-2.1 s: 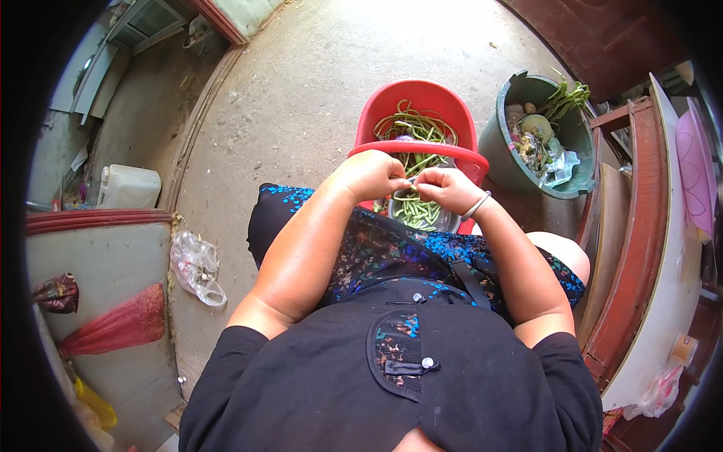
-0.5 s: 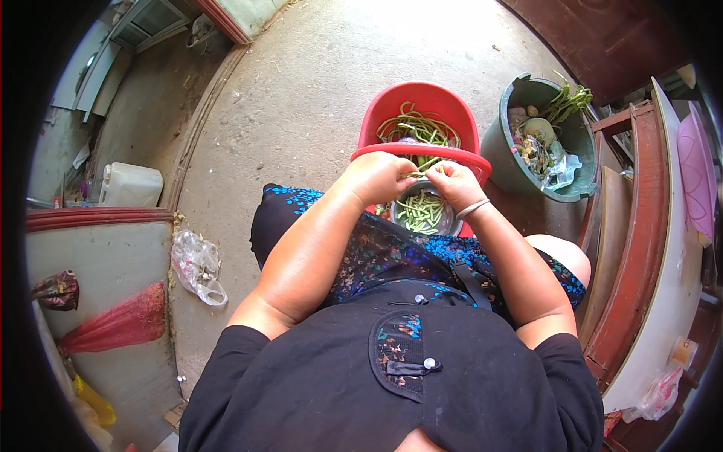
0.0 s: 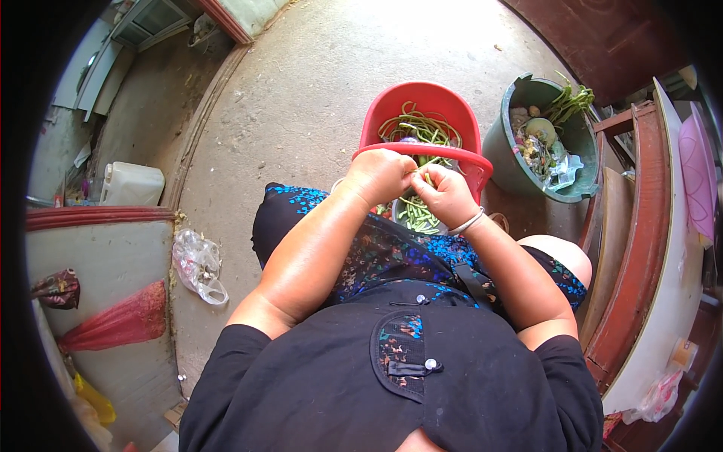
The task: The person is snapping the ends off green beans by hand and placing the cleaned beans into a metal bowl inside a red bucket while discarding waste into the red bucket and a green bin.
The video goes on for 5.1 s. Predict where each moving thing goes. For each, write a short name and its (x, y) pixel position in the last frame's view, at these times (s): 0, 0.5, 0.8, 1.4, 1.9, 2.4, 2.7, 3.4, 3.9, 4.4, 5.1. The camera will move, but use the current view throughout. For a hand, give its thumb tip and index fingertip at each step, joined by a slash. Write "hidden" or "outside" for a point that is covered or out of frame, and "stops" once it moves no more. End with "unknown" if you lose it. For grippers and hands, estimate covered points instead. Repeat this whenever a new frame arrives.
long green bean: (416, 172) (419, 168) (416, 171) (417, 178) (418, 176) (420, 171) (417, 170) (399, 190) (378, 185) (393, 180) (392, 179)
left hand: (415, 177)/(409, 173) (417, 176)/(411, 173) (414, 177)/(407, 174) (416, 185)/(411, 180) (414, 181)/(410, 173) (411, 176)/(410, 171) (406, 169)/(405, 166) (407, 173)/(406, 171) (375, 144)/(380, 138) (403, 155)/(399, 154) (401, 138)/(396, 140)
right hand: (413, 181)/(414, 185) (512, 130)/(511, 131) (550, 133)/(551, 127) (425, 183)/(429, 182) (426, 182)/(426, 179) (436, 175)/(436, 174) (428, 180)/(429, 181) (443, 162)/(437, 165) (434, 186)/(436, 182) (410, 199)/(402, 197) (410, 212)/(410, 207)

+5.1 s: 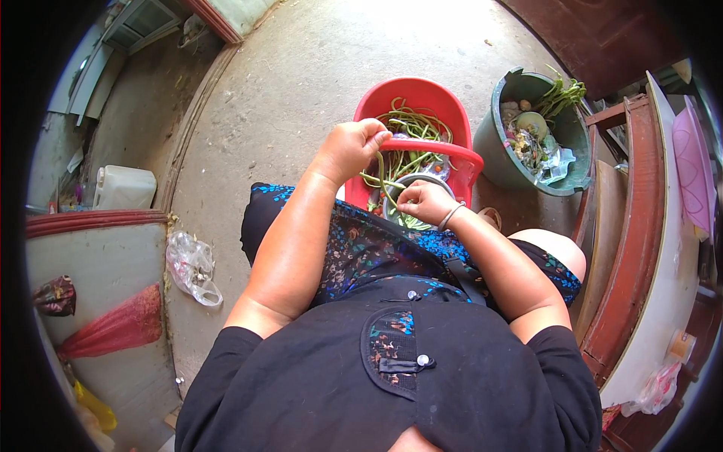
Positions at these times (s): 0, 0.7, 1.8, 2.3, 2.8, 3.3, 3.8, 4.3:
long green bean: (381, 175) (400, 184) (404, 184) (410, 186) (402, 187) (401, 183) stops
left hand: (388, 134)/(383, 136) (399, 190)/(405, 174) (397, 196)/(390, 191) (399, 200)/(393, 194) (395, 194)/(391, 186) (393, 193)/(389, 185) (397, 187)/(392, 181) (393, 183)/(388, 179)
right hand: (400, 208)/(399, 203) (410, 180)/(405, 186) (411, 180)/(405, 172) (417, 166)/(414, 164) (407, 190)/(409, 192) (407, 187)/(406, 190) (407, 178)/(405, 181) (409, 180)/(409, 176)

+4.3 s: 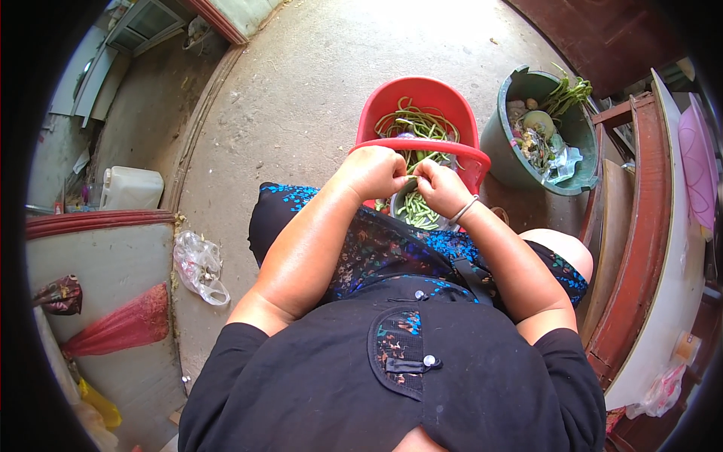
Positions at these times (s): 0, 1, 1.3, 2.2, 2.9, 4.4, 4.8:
right hand: (417, 179)/(417, 175) (416, 171)/(416, 178) (419, 183)/(417, 187) (413, 182)/(412, 190) (417, 181)/(413, 191) (416, 186)/(412, 193) (416, 195)/(418, 194)

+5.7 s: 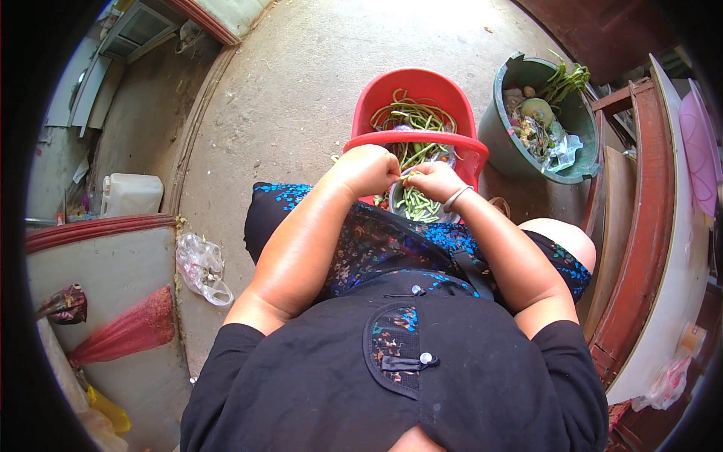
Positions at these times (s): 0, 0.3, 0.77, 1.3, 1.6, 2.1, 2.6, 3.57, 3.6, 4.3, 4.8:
right hand: (406, 181)/(407, 182) (413, 168)/(408, 176) (415, 190)/(415, 187) (418, 174)/(413, 172) (419, 178)/(415, 177) (414, 174)/(414, 176) (416, 163)/(411, 167) (411, 172)/(413, 178) (412, 172)/(412, 177) (415, 169)/(410, 171) (415, 178)/(414, 181)

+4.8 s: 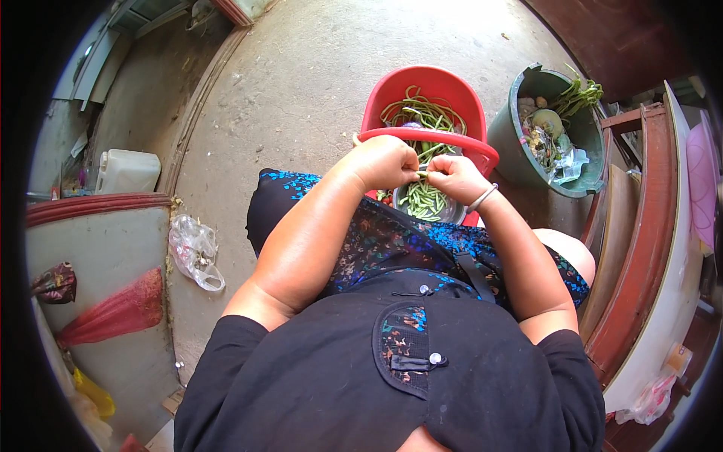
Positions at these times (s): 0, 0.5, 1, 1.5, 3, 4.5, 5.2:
left hand: (412, 178)/(409, 173) (415, 187)/(414, 176) (404, 170)/(405, 164) (416, 184)/(415, 179) (409, 182)/(410, 176) (408, 176)/(407, 169) (417, 161)/(415, 152)
right hand: (426, 177)/(425, 179) (433, 158)/(431, 164) (425, 173)/(422, 175) (440, 164)/(438, 166) (417, 175)/(416, 182) (429, 166)/(427, 171) (422, 181)/(420, 182)

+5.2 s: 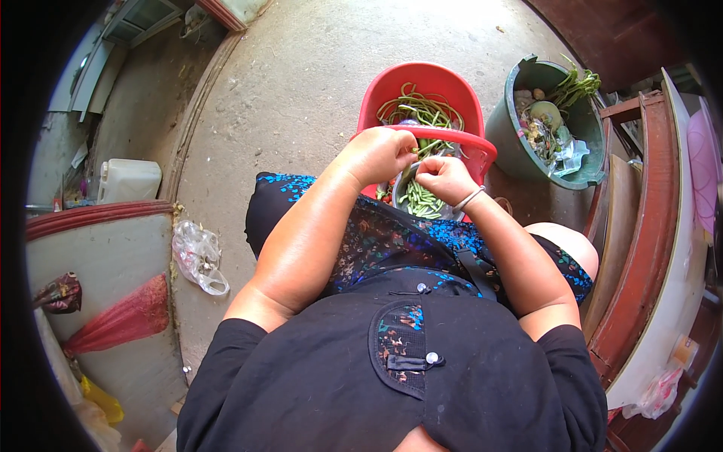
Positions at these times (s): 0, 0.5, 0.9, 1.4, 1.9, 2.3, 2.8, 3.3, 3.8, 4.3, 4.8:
left hand: (412, 159)/(410, 150) (411, 154)/(402, 144) (406, 165)/(403, 160) (408, 166)/(403, 161) (409, 162)/(410, 156) (417, 155)/(415, 150) (416, 153)/(416, 149) (416, 173)/(418, 165) (404, 154)/(405, 144) (400, 143)/(403, 129) (406, 146)/(402, 136)
right hand: (419, 179)/(417, 180) (411, 170)/(407, 177) (410, 176)/(411, 178) (418, 170)/(415, 171) (421, 166)/(415, 168) (428, 157)/(419, 162) (431, 151)/(422, 156) (491, 137)/(491, 141) (473, 172)/(468, 170) (443, 172)/(444, 166) (442, 157)/(454, 146)

